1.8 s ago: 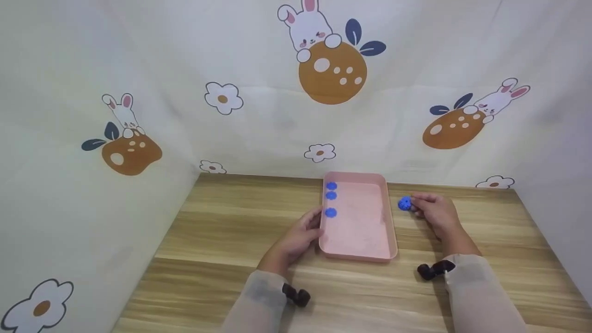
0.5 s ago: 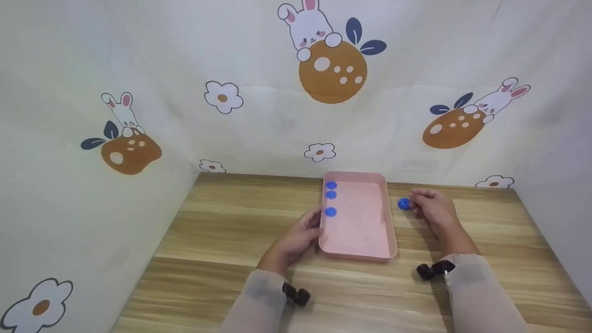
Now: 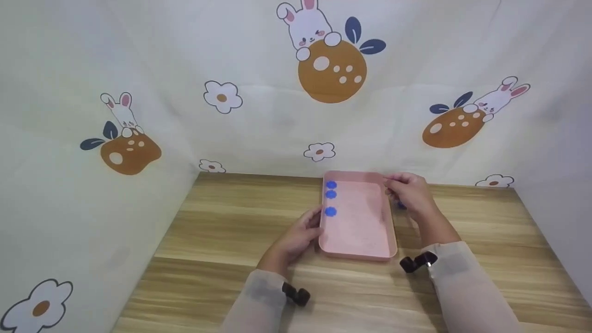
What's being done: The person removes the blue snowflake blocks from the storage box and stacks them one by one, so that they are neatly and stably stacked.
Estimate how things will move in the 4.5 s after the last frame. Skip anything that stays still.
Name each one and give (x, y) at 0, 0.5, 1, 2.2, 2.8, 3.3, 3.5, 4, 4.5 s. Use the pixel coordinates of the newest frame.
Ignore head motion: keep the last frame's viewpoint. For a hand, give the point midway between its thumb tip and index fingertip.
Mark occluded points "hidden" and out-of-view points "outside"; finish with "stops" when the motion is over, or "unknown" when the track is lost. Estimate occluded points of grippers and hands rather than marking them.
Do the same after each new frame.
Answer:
blue snowflake block: (330, 212) (330, 212) (330, 212) (330, 212) (332, 209) (333, 206) (334, 200) (333, 183) (361, 178)
right hand: (379, 182) (351, 174) (334, 177) (328, 212) (328, 211) (329, 202) (329, 195) (333, 182) (361, 178)

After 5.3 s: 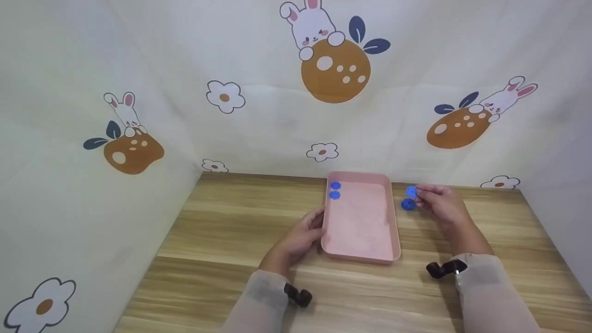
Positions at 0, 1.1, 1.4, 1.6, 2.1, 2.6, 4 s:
right hand: (411, 192) (410, 200) (410, 201) (410, 201) (412, 201) (407, 192) (346, 173)

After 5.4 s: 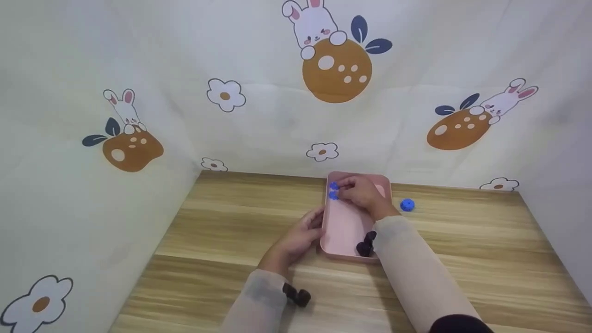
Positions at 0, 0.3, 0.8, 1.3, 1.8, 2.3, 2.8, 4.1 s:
blue snowflake block: (334, 195) (333, 195) (333, 195) (334, 195) (336, 194) (340, 182) (370, 178) (411, 199)
right hand: (332, 193) (331, 196) (331, 199) (334, 193) (334, 190) (340, 180) (370, 177) (410, 197)

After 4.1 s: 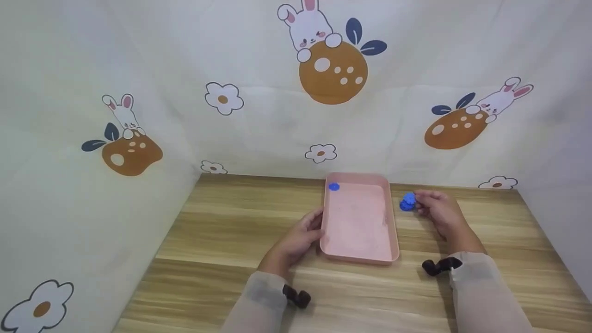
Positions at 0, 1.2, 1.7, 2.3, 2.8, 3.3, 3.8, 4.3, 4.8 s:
right hand: (409, 197) (409, 200) (410, 199) (402, 185) (375, 181) (350, 173) (339, 174) (334, 185) (331, 191)

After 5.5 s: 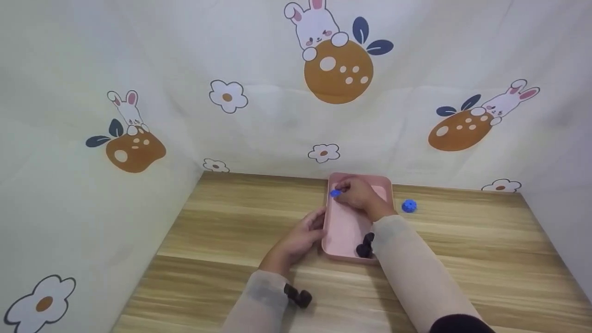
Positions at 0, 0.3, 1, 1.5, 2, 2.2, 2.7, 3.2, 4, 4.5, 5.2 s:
blue snowflake block: (335, 193) (335, 193) (337, 192) (339, 189) (345, 173) (355, 169) (392, 176) (415, 191) (412, 202) stops
right hand: (331, 197) (331, 197) (333, 194) (337, 187) (346, 171) (357, 167) (391, 176) (415, 191) (412, 201) stops

